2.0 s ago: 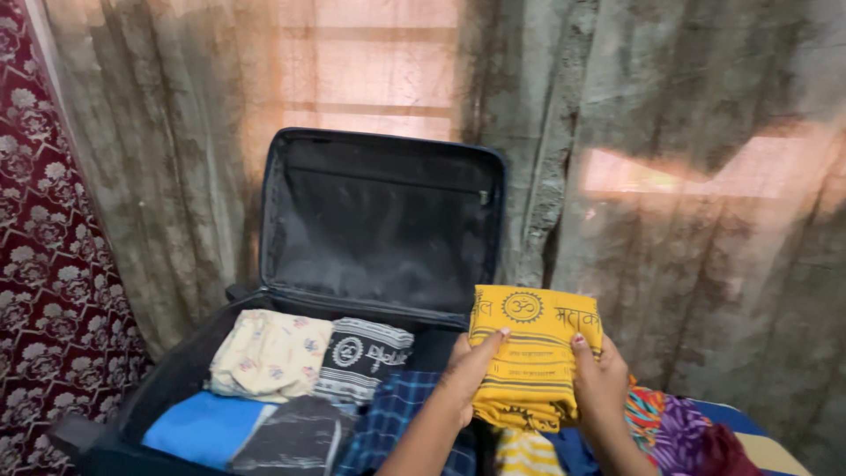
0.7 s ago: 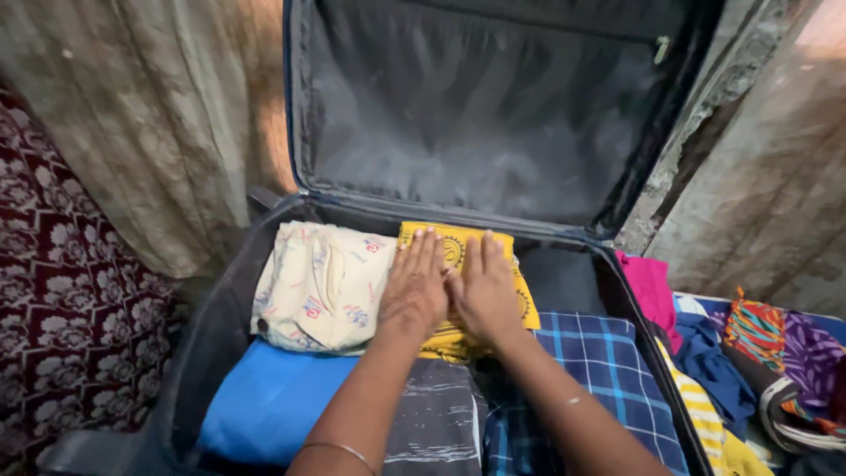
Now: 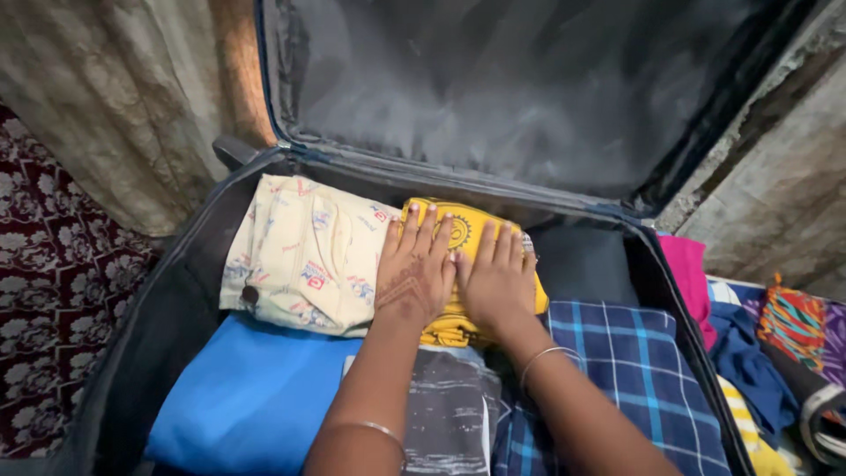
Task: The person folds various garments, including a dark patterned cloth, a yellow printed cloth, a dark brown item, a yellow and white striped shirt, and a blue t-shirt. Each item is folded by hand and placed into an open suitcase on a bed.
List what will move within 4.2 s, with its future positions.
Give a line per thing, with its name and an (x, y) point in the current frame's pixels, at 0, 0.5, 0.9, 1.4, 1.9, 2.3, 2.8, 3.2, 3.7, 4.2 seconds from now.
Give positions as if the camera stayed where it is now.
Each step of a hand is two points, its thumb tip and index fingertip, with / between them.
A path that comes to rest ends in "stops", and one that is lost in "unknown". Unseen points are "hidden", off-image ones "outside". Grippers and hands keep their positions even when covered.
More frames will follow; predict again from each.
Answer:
yellow cloth with Om print: (463, 271) (470, 274) (465, 284) (446, 281) stops
dark brown pants with white stripes: (813, 401) (813, 401) (813, 401) (813, 401) (813, 401) (813, 401) (791, 404) outside outside outside
left hand: (451, 262)/(445, 217) (450, 280)/(429, 224) (443, 313)/(423, 255) (438, 292)/(416, 295) (759, 135)/(731, 162) outside (821, 461)/(811, 437) outside outside outside
right hand: (460, 256)/(494, 222) (455, 314)/(484, 265) (455, 345)/(483, 291) (493, 333)/(496, 329) outside/(841, 190) outside (814, 454)/(802, 431) outside outside outside

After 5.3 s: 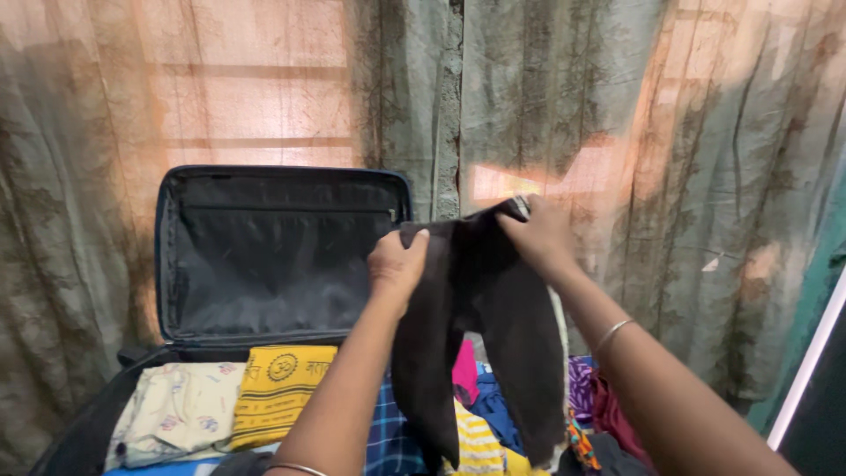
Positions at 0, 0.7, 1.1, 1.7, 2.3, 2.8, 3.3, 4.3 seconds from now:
dark brown pants with white stripes: (478, 311) (507, 327) (494, 316) (528, 329) (531, 316) (522, 332) (522, 320) (521, 304)
left hand: (428, 230)/(415, 239) (455, 205)/(451, 228) (476, 203)/(442, 224) (493, 261)/(498, 269) (486, 250)/(463, 246) (489, 287)/(487, 264) (485, 264)/(473, 265) (485, 262)/(451, 274)
right hand: (499, 217)/(519, 210) (509, 328)/(496, 293) (497, 308)/(494, 250) (527, 237)/(512, 247) (536, 235)/(549, 214) (525, 276)/(518, 251) (529, 253)/(532, 242) (531, 266)/(527, 269)

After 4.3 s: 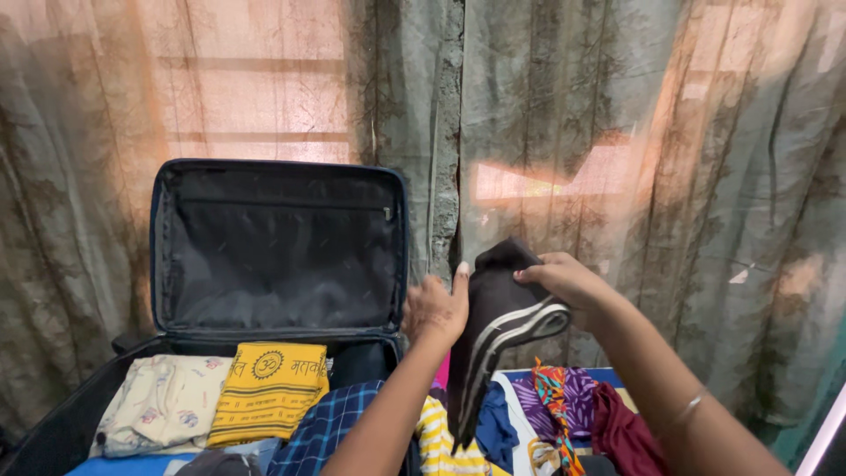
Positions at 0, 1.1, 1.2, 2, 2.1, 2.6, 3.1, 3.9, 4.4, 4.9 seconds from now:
dark brown pants with white stripes: (500, 317) (499, 302) (494, 295) (414, 280) (394, 277) (371, 309) (361, 352) (365, 354) (374, 355) (360, 361)
left hand: (470, 269)/(437, 279) (472, 262)/(497, 283) (477, 269)/(491, 288) (395, 257)/(380, 252) (373, 262)/(362, 257) (346, 286)/(338, 291) (345, 343)/(325, 342) (365, 361)/(359, 343) (364, 363)/(358, 343) (351, 402)/(346, 378)
right hand: (517, 276)/(514, 280) (507, 274)/(499, 280) (512, 270)/(502, 276) (444, 238)/(440, 245) (428, 248)/(425, 260) (388, 278)/(402, 278) (385, 336)/(404, 318) (369, 359)/(380, 336) (371, 388)/(385, 358) (365, 389)/(384, 360)

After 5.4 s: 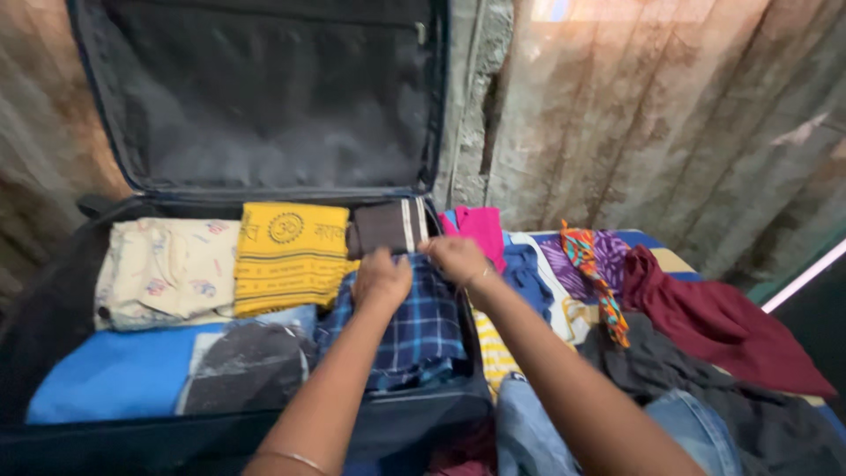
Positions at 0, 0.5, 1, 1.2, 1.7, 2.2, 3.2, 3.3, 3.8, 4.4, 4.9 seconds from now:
yellow and white striped shirt: (496, 350) (496, 350) (523, 332) (570, 276) (637, 223) (649, 273) (790, 244) (787, 257) (774, 247) (690, 266) (668, 253)
left hand: (406, 256)/(389, 254) (479, 296)/(470, 268) (495, 294)/(485, 264) (517, 263)/(495, 217) (542, 169)/(532, 162) (637, 152)/(626, 121) (659, 170)/(669, 177) (646, 189)/(664, 214) (619, 166)/(617, 146) (586, 184)/(539, 179) (591, 152)/(599, 169)
right hand: (427, 248)/(425, 255) (504, 319)/(510, 335) (510, 279)/(514, 283) (538, 162)/(533, 157) (709, 29)/outside (654, 138)/(631, 115) (825, 99)/(767, 111) (830, 87)/(777, 103) (776, 166)/(752, 173) (675, 169)/(688, 185) (639, 201)/(605, 146)

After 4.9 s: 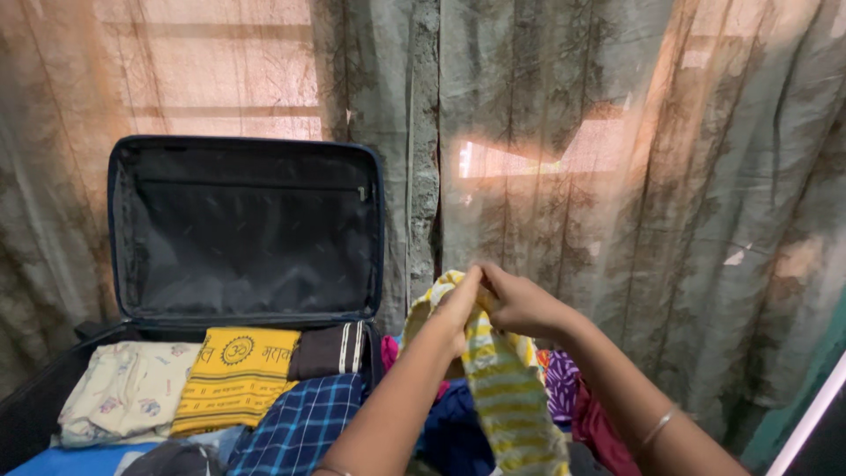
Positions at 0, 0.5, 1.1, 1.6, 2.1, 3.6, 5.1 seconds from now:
yellow and white striped shirt: (492, 364) (423, 314) (456, 355) (464, 366) (460, 380) (493, 344) (492, 321)
left hand: (480, 274)/(496, 287) (412, 257)/(408, 263) (453, 263)/(468, 274) (506, 329)/(508, 333) (469, 334)/(473, 338) (454, 254)/(468, 252) (472, 282)/(480, 278)
right hand: (496, 318)/(470, 273) (495, 312)/(497, 299) (487, 274)/(474, 270) (514, 212)/(521, 189) (522, 282)/(518, 275) (491, 278)/(505, 225) (517, 243)/(506, 243)

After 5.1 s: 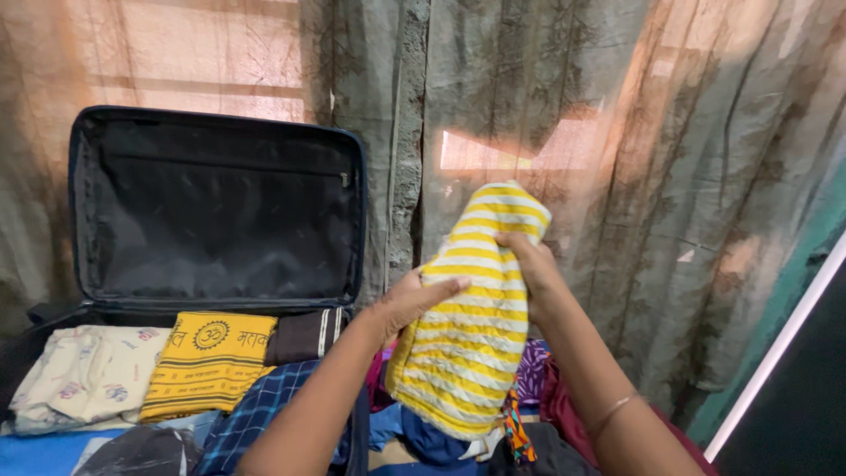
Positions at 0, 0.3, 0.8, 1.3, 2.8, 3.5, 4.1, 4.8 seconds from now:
yellow and white striped shirt: (473, 311) (442, 319) (431, 300) (389, 297) (480, 270) (502, 299) (254, 323) (51, 473)
left hand: (457, 272)/(462, 269) (425, 247)/(428, 246) (422, 283)/(428, 269) (392, 306)/(396, 275) (432, 262)/(490, 253) (505, 282)/(471, 274) (228, 272)/(244, 285) (51, 407)/(35, 418)
right hand: (500, 235)/(488, 236) (470, 277)/(453, 275) (453, 275)/(444, 260) (402, 288)/(450, 231) (501, 232)/(552, 205) (525, 248)/(539, 245) (267, 283)/(269, 279) (83, 437)/(118, 405)

